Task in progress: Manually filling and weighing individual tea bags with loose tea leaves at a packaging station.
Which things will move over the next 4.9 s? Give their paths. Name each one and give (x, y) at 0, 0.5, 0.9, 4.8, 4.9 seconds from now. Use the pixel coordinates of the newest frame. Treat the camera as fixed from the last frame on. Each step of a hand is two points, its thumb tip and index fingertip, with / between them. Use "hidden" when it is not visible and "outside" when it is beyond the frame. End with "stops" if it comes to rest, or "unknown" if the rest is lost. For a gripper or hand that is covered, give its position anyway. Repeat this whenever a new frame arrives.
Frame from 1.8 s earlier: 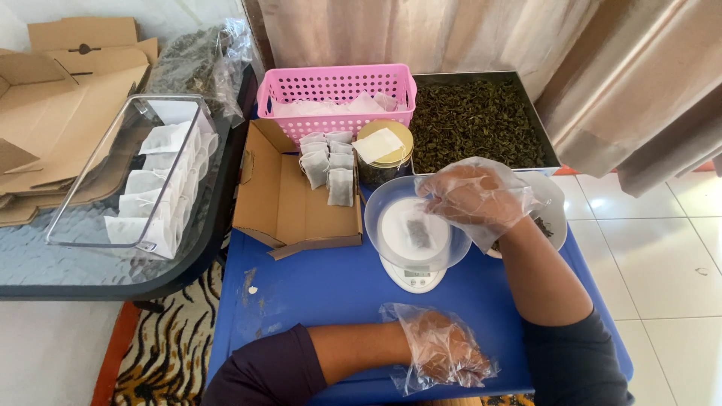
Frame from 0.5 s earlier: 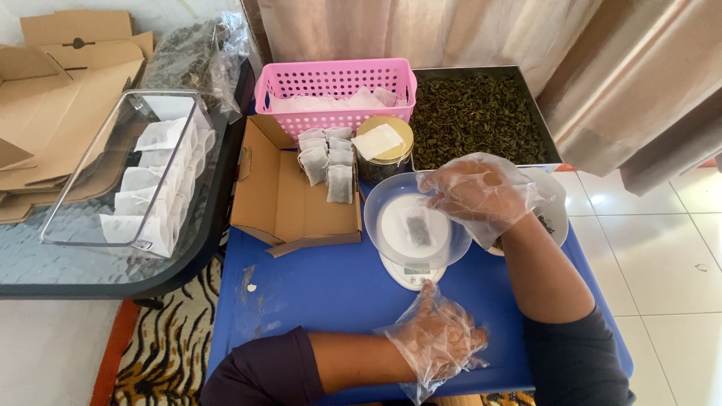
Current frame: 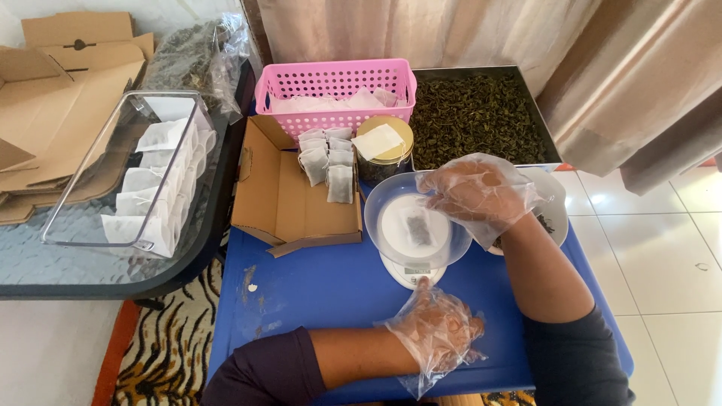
left hand: (427, 273)/(478, 292) (430, 272)/(464, 299) (427, 273)/(452, 305) (444, 340)/(451, 334) (399, 309)/(406, 304)
right hand: (434, 203)/(426, 185) (434, 200)/(425, 184) (437, 203)/(427, 175) (438, 188)/(435, 183) (423, 207)/(424, 210)

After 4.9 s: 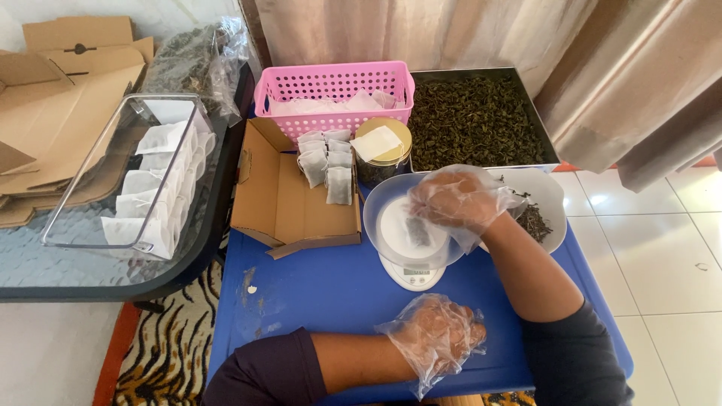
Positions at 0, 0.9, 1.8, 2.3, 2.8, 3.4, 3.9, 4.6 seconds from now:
left hand: (399, 312)/(407, 307) (462, 348)/(472, 336) (463, 348)/(472, 335) (464, 347)/(469, 337) (466, 339)/(466, 337) (459, 366)/(461, 359) (458, 356)/(464, 345) (464, 347)/(473, 336)
right hand: (423, 209)/(424, 212) (459, 205)/(443, 214) (468, 181)/(458, 190) (456, 199)/(446, 206) (452, 200)/(436, 211) (448, 215)/(435, 195) (438, 220)/(426, 200) (438, 222)/(441, 180)

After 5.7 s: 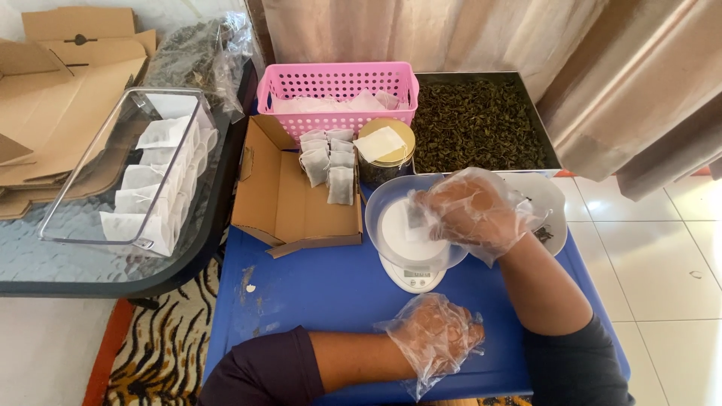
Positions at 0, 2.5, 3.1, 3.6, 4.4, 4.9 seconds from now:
filled white tea bag: (416, 214) (344, 190) (340, 187) (340, 187) hidden hidden
white drawstring tea pouch: (379, 143) (379, 143) (379, 143) (387, 141) (373, 153) (383, 170)
left hand: (463, 345)/(470, 335) (449, 319)/(452, 306) (449, 311)/(450, 297) (468, 275)/(484, 262) (357, 157)/(358, 157) (377, 170)/(372, 149)
right hand: (447, 218)/(428, 204) (335, 133)/(332, 138) (455, 148)/(426, 111) (405, 150)/(401, 152) (403, 173)/(406, 156) (407, 173)/(404, 164)

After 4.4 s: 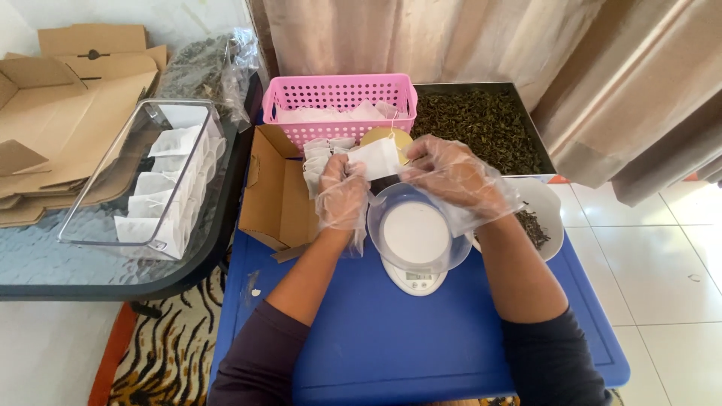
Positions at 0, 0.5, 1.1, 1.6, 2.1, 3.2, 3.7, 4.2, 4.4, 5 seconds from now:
white drawstring tea pouch: (373, 159) (383, 175) (378, 176) (382, 180) (384, 182) (380, 180) (380, 184) (379, 180) (380, 181) (384, 182)
left hand: (358, 164)/(359, 164) (377, 175)/(372, 156) (370, 169)/(369, 170) (376, 170)/(371, 168) (377, 171)/(378, 165) (383, 178)/(378, 165) (370, 180)/(377, 175) (367, 173)/(374, 173) (367, 171)/(374, 173) (374, 169)/(378, 173)
right hand: (402, 178)/(406, 161) (406, 178)/(403, 169) (398, 175)/(394, 169) (389, 172)/(385, 166) (392, 188)/(388, 178) (384, 190)/(380, 183) (407, 178)/(395, 170) (497, 164)/(504, 149) (475, 171)/(486, 145) (472, 136)/(467, 127)

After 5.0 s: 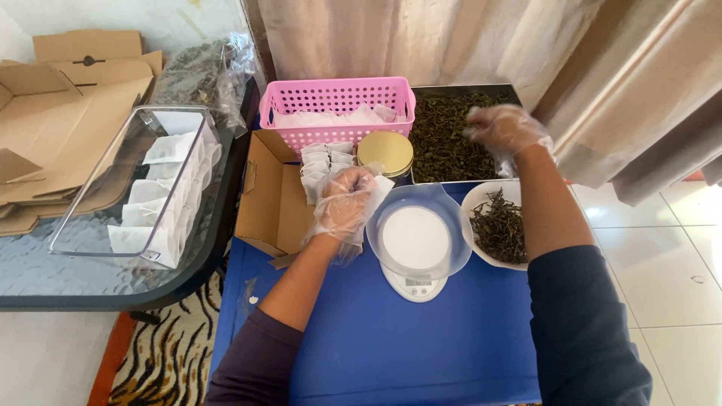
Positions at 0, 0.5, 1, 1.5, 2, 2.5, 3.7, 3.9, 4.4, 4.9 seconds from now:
right hand: (470, 141)/(464, 132) (465, 143)/(455, 140) (475, 132)/(471, 124) (417, 164)/(410, 157) (388, 176)/(388, 173) (398, 184)/(389, 181) (397, 190)/(393, 186) (389, 190)/(391, 190) (456, 135)/(451, 132) (468, 148)/(467, 141)

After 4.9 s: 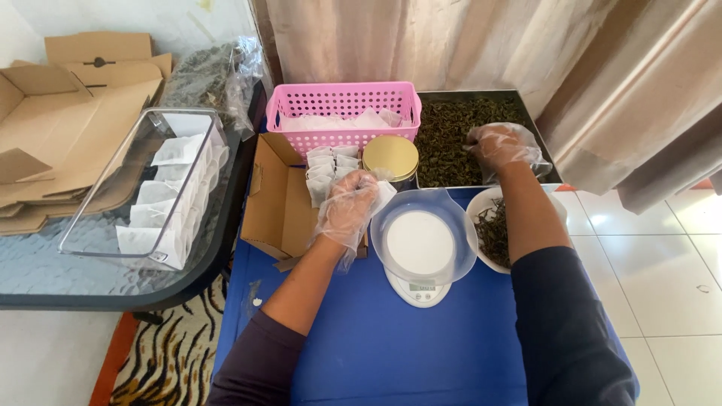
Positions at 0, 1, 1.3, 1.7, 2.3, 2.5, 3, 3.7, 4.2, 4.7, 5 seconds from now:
right hand: (473, 154)/(473, 147) (438, 154)/(432, 149) (408, 176)/(399, 176) (402, 198)/(388, 188) (489, 138)/(484, 139) (495, 135)/(496, 134) (491, 148)/(490, 143) (420, 176)/(420, 171) (402, 198)/(399, 195) (400, 195)/(398, 184) (391, 196)/(394, 185)

